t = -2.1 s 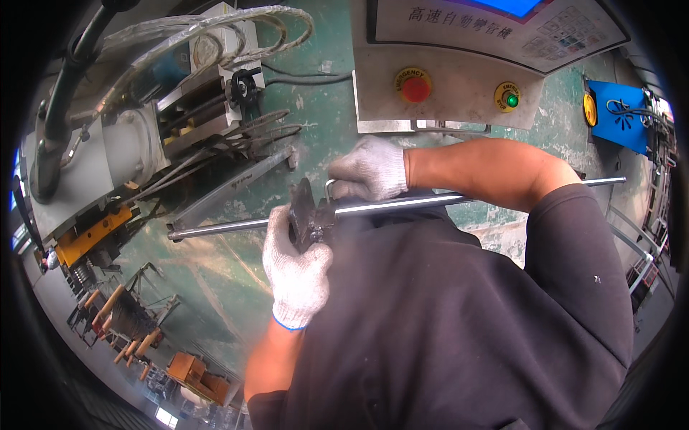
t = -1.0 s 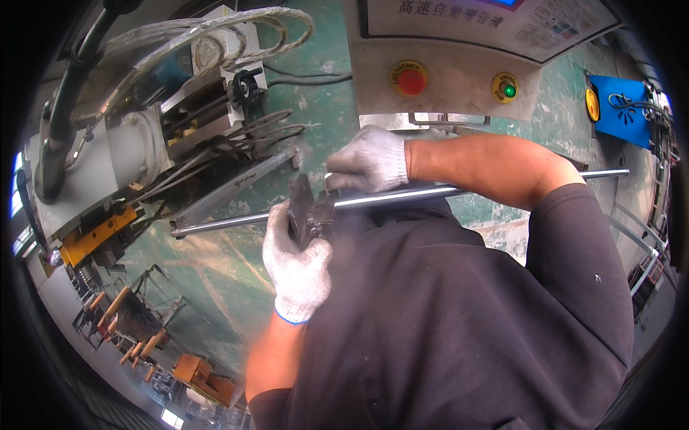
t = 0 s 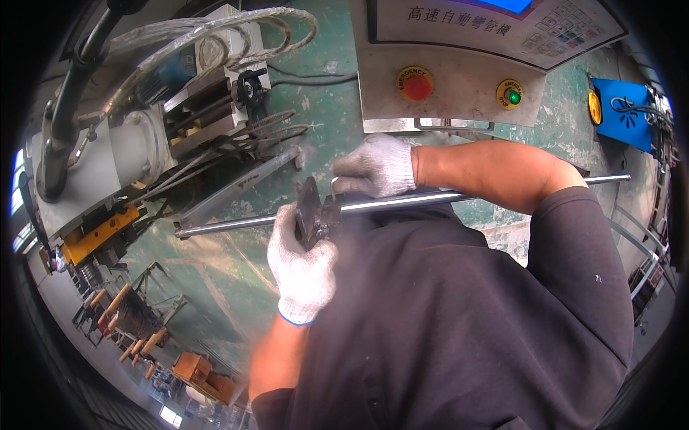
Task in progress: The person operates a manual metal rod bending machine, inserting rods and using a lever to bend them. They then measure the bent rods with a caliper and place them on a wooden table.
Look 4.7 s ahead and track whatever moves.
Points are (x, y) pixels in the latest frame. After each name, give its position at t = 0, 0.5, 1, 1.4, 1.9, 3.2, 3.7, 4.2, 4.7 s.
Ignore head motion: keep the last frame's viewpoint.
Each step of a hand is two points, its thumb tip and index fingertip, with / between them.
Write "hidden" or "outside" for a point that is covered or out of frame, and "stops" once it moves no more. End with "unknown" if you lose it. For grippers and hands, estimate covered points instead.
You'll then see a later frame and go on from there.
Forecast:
silver L-shaped hex key: (335, 181) (349, 179) (342, 177) (339, 181) (335, 186) (333, 186) (350, 173) (360, 167) (334, 94)
left hand: (323, 241)/(314, 216) (323, 241)/(313, 218) (327, 233)/(315, 211) (328, 241)/(312, 210) (326, 238)/(315, 218) (324, 237)/(315, 220) (323, 236)/(313, 216) (331, 230)/(317, 203) (282, 250)/(274, 225)
right hand: (340, 189)/(351, 181) (363, 182)/(373, 177) (367, 191)/(372, 182) (338, 156)/(341, 152) (340, 184)/(334, 180) (342, 189)/(339, 182) (371, 173)/(383, 172) (385, 171)/(390, 166) (370, 131)/(358, 122)

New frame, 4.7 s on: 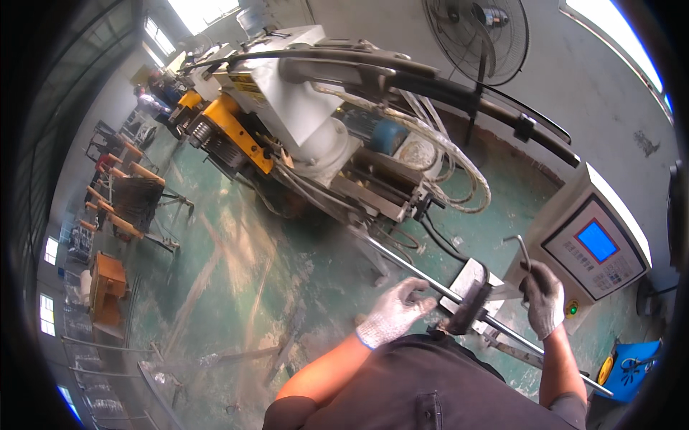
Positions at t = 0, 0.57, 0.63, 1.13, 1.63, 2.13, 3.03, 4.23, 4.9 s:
U-shaped bent black metal rod: hidden hidden hidden hidden hidden hidden (125, 241) (116, 241) (90, 250)
left hand: (434, 303)/(427, 289) (279, 267)/(281, 266) (274, 261)/(276, 261) (217, 244)/(221, 247) (174, 247)/(178, 250) (152, 271)/(155, 273) (118, 276)/(119, 277) (110, 261)/(111, 262) (107, 274)/(108, 275)
right hand: (526, 277)/(521, 271) (286, 50)/(290, 43) (295, 37)/(299, 31) (330, 29)/(334, 29) (182, 113)/(186, 107) (146, 210)/(150, 209) (128, 241)/(133, 238) (117, 229)/(118, 229) (80, 222)/(82, 223)

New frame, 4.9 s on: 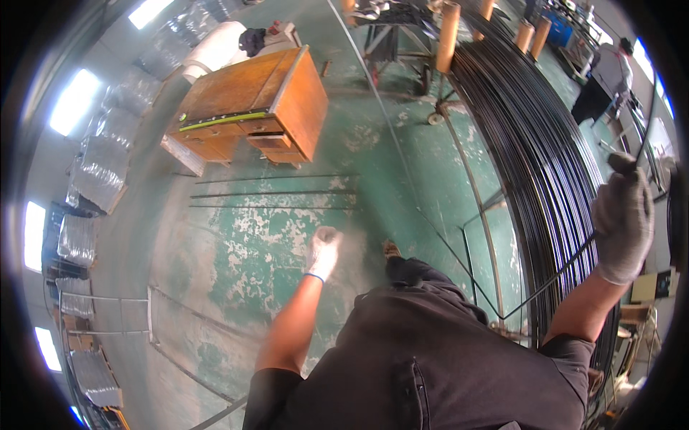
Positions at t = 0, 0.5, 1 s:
U-shaped bent black metal rod: (458, 261) (344, 137) (275, 75)
left hand: (340, 234)/(335, 232) (248, 121)/(236, 119) (218, 104)/(221, 107)

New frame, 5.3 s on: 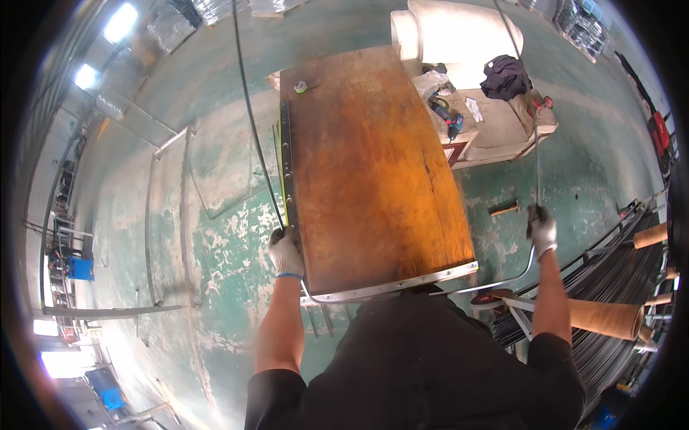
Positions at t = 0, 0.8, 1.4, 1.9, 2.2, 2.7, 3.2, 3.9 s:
U-shaped bent black metal rod: (415, 296) (415, 271) stops
left hand: (289, 227)/(289, 229) (342, 264)/(339, 252) (350, 292)/(350, 290) stops
right hand: (533, 202)/(532, 201) (490, 182)/(490, 184) (498, 230)/(497, 231) (497, 239)/(497, 230) (500, 241)/(501, 231) (499, 240)/(499, 234) (507, 214)/(499, 224) (501, 216)/(496, 223)

